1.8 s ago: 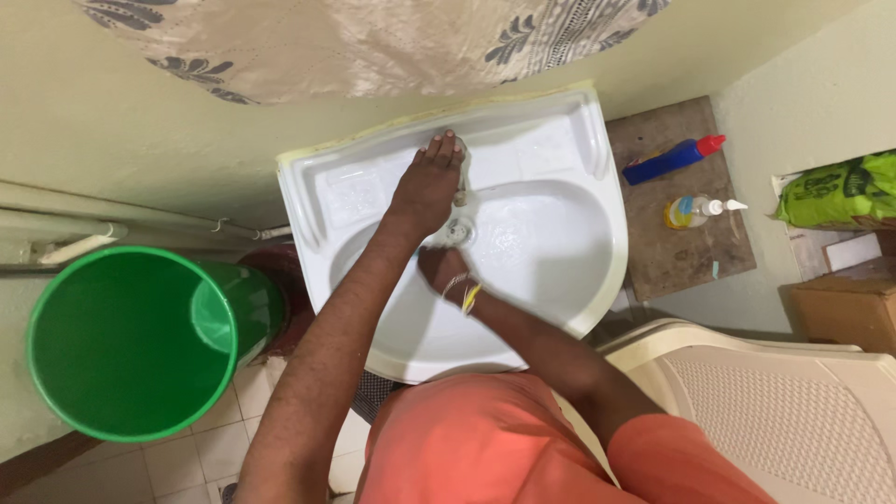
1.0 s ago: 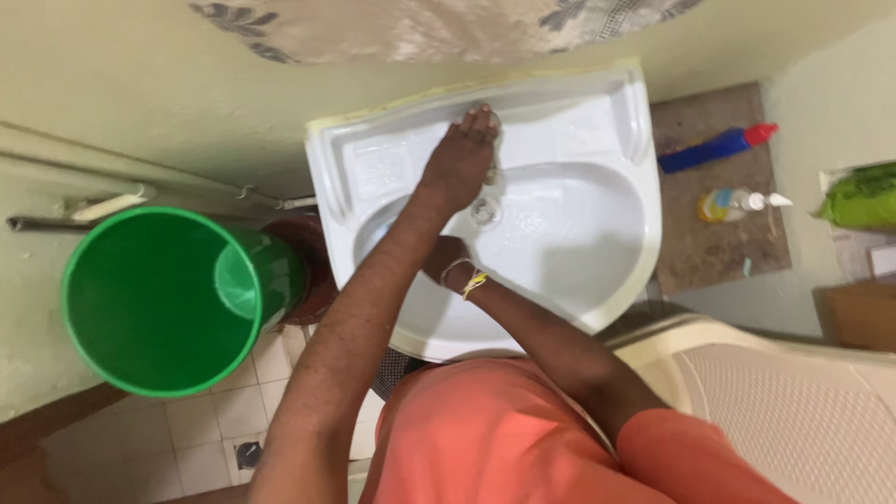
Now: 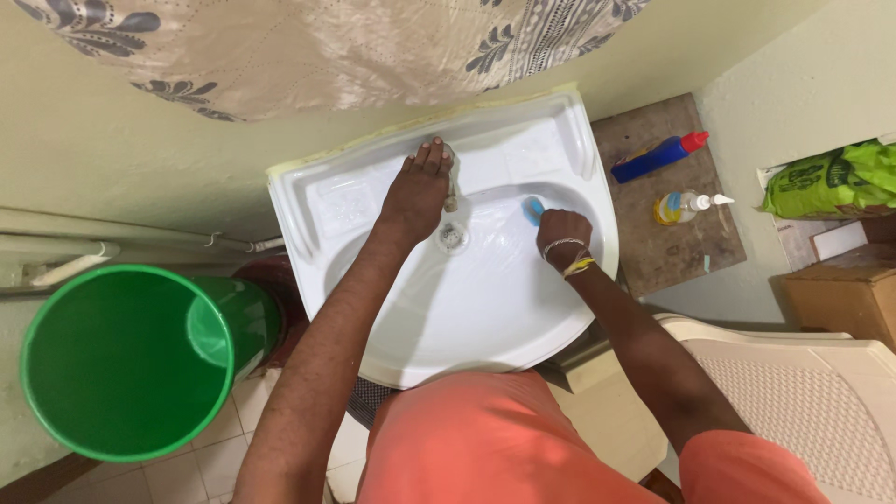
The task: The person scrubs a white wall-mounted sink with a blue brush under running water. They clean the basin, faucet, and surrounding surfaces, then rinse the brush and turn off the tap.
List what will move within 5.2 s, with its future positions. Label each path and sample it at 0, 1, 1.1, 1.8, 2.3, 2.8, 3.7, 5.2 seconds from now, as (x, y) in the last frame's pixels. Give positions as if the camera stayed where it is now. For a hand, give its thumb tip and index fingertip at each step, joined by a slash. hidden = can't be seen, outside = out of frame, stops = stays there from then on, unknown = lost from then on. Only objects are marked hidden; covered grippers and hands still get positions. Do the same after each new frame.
blue scrub brush: (535, 211) (515, 203) (464, 210) (404, 233) (360, 250) (441, 220) (511, 199) (515, 216)
right hand: (536, 229)/(540, 238) (495, 214)/(501, 217) (478, 221)/(481, 223) (409, 249)/(418, 251) (388, 267)/(403, 270) (450, 226)/(455, 233) (510, 206)/(516, 212) (524, 232)/(526, 233)

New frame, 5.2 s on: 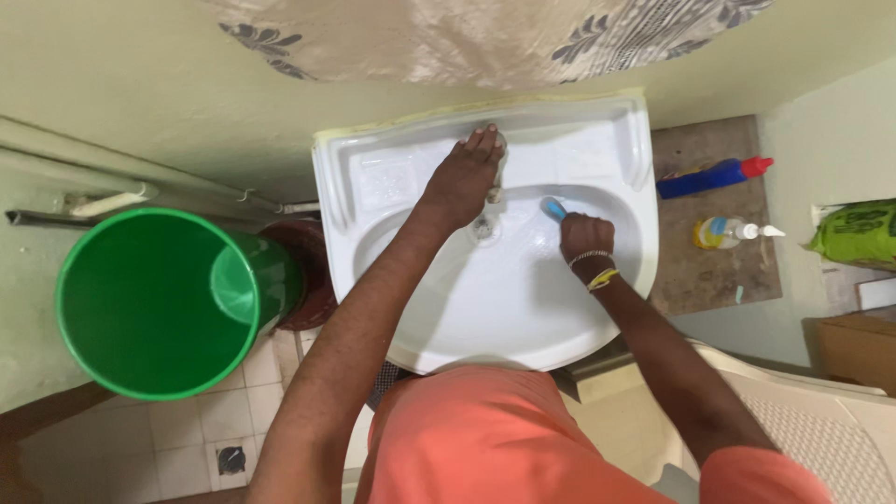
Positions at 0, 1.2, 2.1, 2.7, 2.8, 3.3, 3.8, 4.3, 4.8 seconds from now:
blue scrub brush: (556, 210) (460, 310) hidden hidden (519, 197) (575, 190) (528, 198) (545, 201) (513, 197)
right hand: (563, 228)/(564, 229) (486, 311)/(491, 311) (442, 241)/(452, 243) (457, 233)/(463, 235) (507, 220)/(509, 217) (579, 197)/(579, 206) (516, 202)/(522, 212) (498, 208)/(502, 213) (506, 208)/(505, 217)

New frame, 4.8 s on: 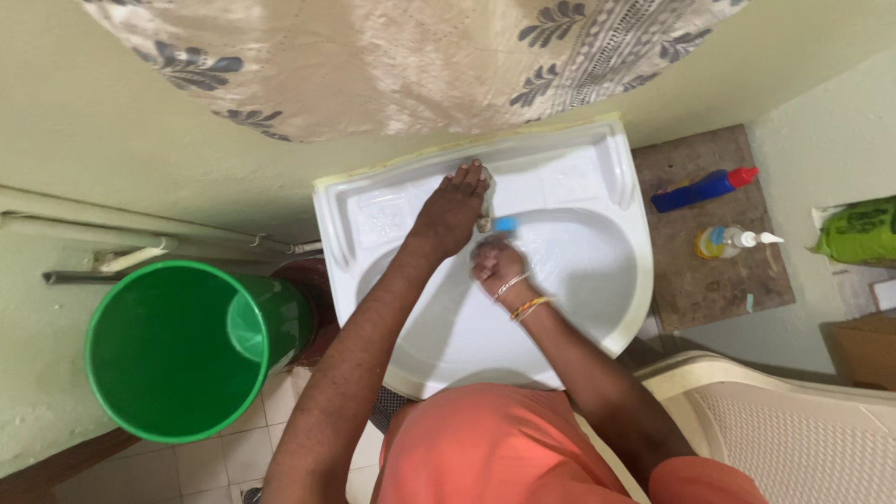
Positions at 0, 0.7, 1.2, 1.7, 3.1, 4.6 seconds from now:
blue scrub brush: (504, 227) (559, 218) (541, 222) (501, 188) (500, 166) (510, 240)
left hand: (461, 210)/(480, 177) (456, 211)/(481, 178) (460, 211)/(483, 175) (460, 211)/(482, 172) (469, 217)/(477, 176) (467, 240)/(474, 206)
right hand: (498, 237)/(497, 247) (565, 225)/(564, 234) (545, 242)/(552, 253) (510, 200)/(516, 207) (541, 180)/(536, 163) (522, 256)/(526, 256)

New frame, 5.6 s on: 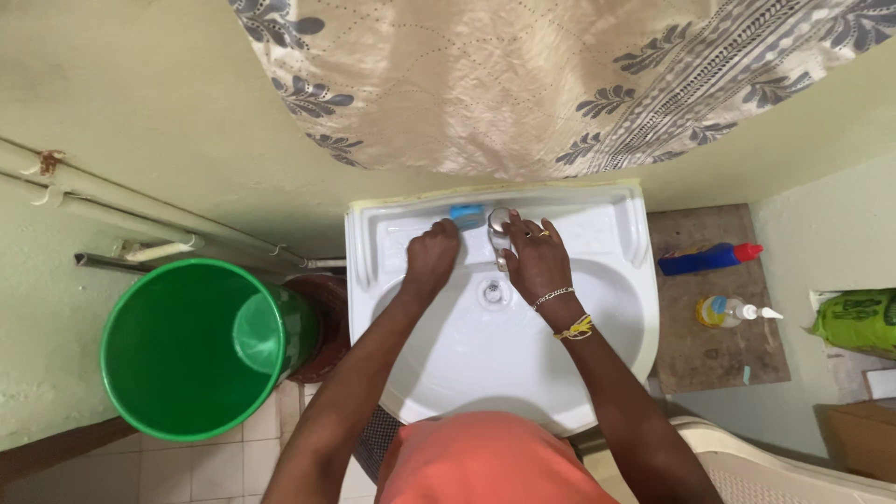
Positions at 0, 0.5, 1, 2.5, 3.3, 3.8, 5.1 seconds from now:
blue scrub brush: (465, 217) (471, 217) (399, 257) (474, 251) (395, 248) (440, 256) hidden
left hand: (438, 241)/(440, 236) (451, 239)/(450, 235) (395, 275)/(400, 279) (461, 269)/(459, 273) (394, 269)/(396, 275) (424, 281)/(425, 283) (488, 235)/(506, 214)
right hand: (504, 251)/(510, 210) (496, 250)/(506, 210) (498, 253)/(507, 213) (523, 253)/(508, 209) (522, 255)/(508, 211) (520, 259)/(511, 220) (440, 293)/(441, 295)

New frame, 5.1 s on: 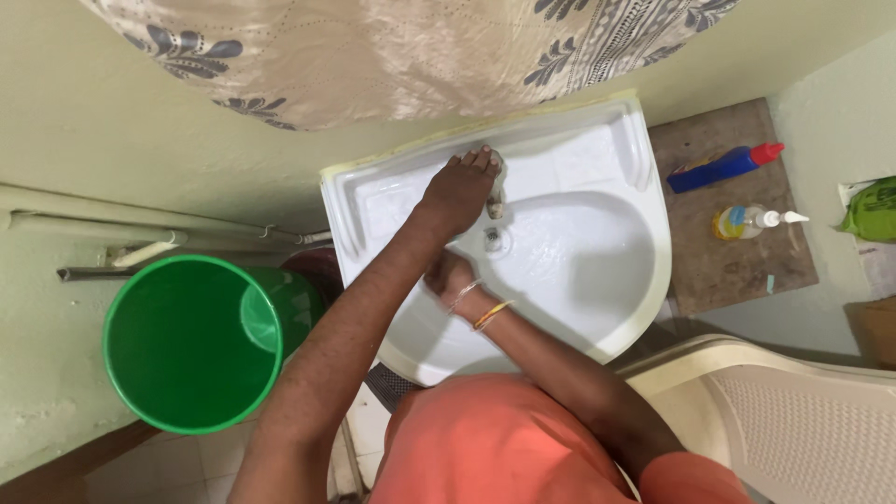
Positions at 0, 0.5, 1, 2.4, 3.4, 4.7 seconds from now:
blue scrub brush: hidden (507, 217) hidden (570, 202) (608, 163) (569, 245)
right hand: (440, 255)/(441, 257) (477, 234)/(478, 237) (422, 278)/(422, 282) (561, 213)/(565, 220) (619, 183)/(618, 191) (565, 262)/(570, 273)

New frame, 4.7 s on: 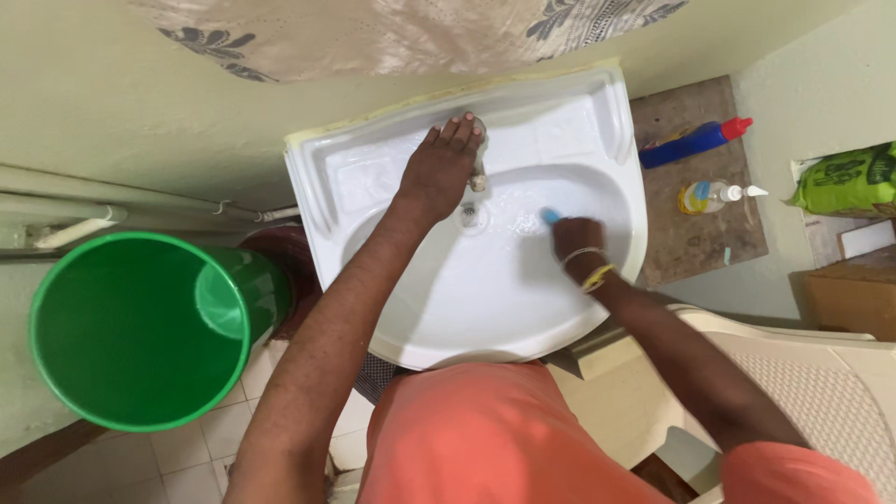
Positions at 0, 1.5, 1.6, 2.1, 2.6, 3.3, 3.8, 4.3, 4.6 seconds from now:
blue scrub brush: (552, 218) (429, 332) (424, 315) (501, 306) (556, 279) (530, 206) (562, 192) (566, 176) (550, 176)
right hand: (548, 236)/(553, 246) (442, 323)/(446, 320) (444, 309)/(450, 305) (502, 303)/(518, 300) (556, 283)/(560, 280) (544, 214)/(545, 216) (565, 207)/(567, 216) (566, 182)/(574, 187) (546, 186)/(548, 188)

